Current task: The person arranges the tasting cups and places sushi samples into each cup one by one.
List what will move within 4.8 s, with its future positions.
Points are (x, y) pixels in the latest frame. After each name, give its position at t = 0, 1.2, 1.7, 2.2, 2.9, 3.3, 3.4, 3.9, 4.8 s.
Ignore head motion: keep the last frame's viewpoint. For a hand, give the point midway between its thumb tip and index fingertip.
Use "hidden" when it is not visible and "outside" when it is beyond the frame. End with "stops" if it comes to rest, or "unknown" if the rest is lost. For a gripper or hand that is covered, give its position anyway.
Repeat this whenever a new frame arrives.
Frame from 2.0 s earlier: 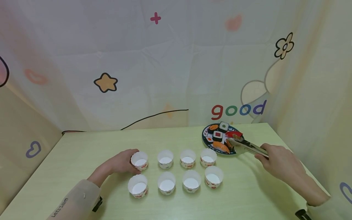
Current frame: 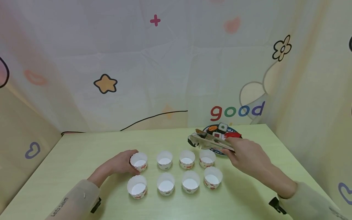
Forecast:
metal serving tongs: (213, 142) (180, 146) (167, 149) (160, 149) (155, 153) stops
square sushi roll with yellow center: (194, 140) (161, 148) (148, 152) (143, 154) (138, 158) (138, 159) stops
right hand: (223, 148) (191, 150) (181, 152) (174, 152) (170, 156) stops

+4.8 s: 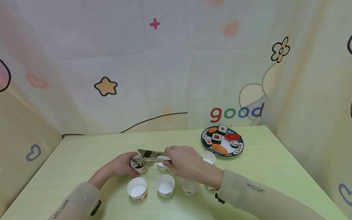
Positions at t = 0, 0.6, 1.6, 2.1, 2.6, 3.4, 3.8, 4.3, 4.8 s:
metal serving tongs: (155, 156) (163, 152) (191, 145) (207, 142) (221, 142) (236, 143) (242, 146) (240, 148) (239, 148)
left hand: (146, 165) (145, 165) (147, 163) (149, 161) (156, 158) (163, 157) (166, 159) stops
right hand: (169, 158) (177, 156) (201, 150) (215, 147) (227, 147) (243, 149) (247, 151) stops

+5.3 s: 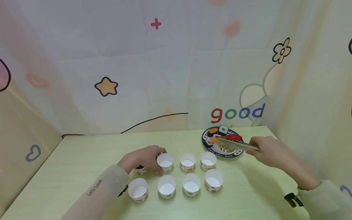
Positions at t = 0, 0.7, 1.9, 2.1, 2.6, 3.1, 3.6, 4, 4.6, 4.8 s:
metal serving tongs: (238, 144) (223, 145) (201, 150) (196, 151) (189, 153) (186, 154) (184, 155) stops
orange salmon nigiri: (219, 142) (202, 142) (180, 150) (175, 151) (169, 155) (166, 157) (165, 160) stops
right hand: (244, 149) (230, 147) (212, 152) (208, 154) (201, 156) (197, 156) (196, 156) (197, 156) (194, 158) (195, 158)

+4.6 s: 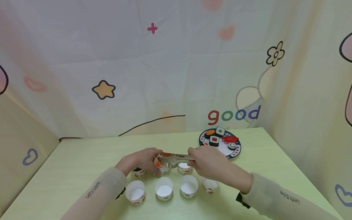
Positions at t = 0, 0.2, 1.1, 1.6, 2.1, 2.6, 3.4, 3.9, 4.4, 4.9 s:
metal serving tongs: (179, 158) (179, 158) (192, 150) (206, 142) (215, 140) (222, 138) (225, 140) (226, 141) stops
left hand: (166, 161) (167, 161) (167, 163) (172, 160) (176, 158) (181, 157) (182, 159) (184, 160) stops
right hand: (191, 160) (192, 160) (203, 153) (215, 146) (222, 144) (228, 143) (232, 143) (232, 144) (233, 144) (235, 145)

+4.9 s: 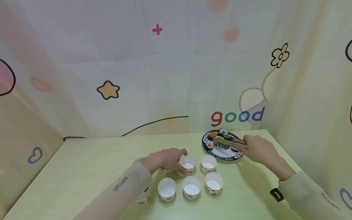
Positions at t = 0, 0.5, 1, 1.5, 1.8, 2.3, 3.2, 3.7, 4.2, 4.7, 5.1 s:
metal serving tongs: (232, 142) (230, 142) (222, 146) (216, 150) (213, 153) (209, 156) (205, 159) (205, 159) (205, 159) (208, 157) (215, 152)
square sushi roll with red center: (218, 141) (215, 140) (207, 144) (200, 148) (196, 151) (191, 156) (188, 159) (188, 159) (188, 163) stops
right hand: (239, 146) (238, 146) (232, 150) (226, 154) (222, 156) (218, 159) (215, 161) (215, 161) (215, 162) (218, 160) (223, 155)

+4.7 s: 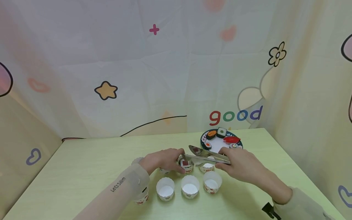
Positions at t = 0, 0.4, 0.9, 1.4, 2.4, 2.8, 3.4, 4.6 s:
metal serving tongs: (206, 156) (213, 151) (220, 144) (230, 138) (247, 138) (247, 137) (247, 137) (247, 141)
left hand: (186, 160) (188, 160) (191, 160) (196, 157) (205, 158) stops
right hand: (216, 160) (221, 155) (228, 150) (236, 146) (251, 142) (251, 141) (252, 142) (251, 146)

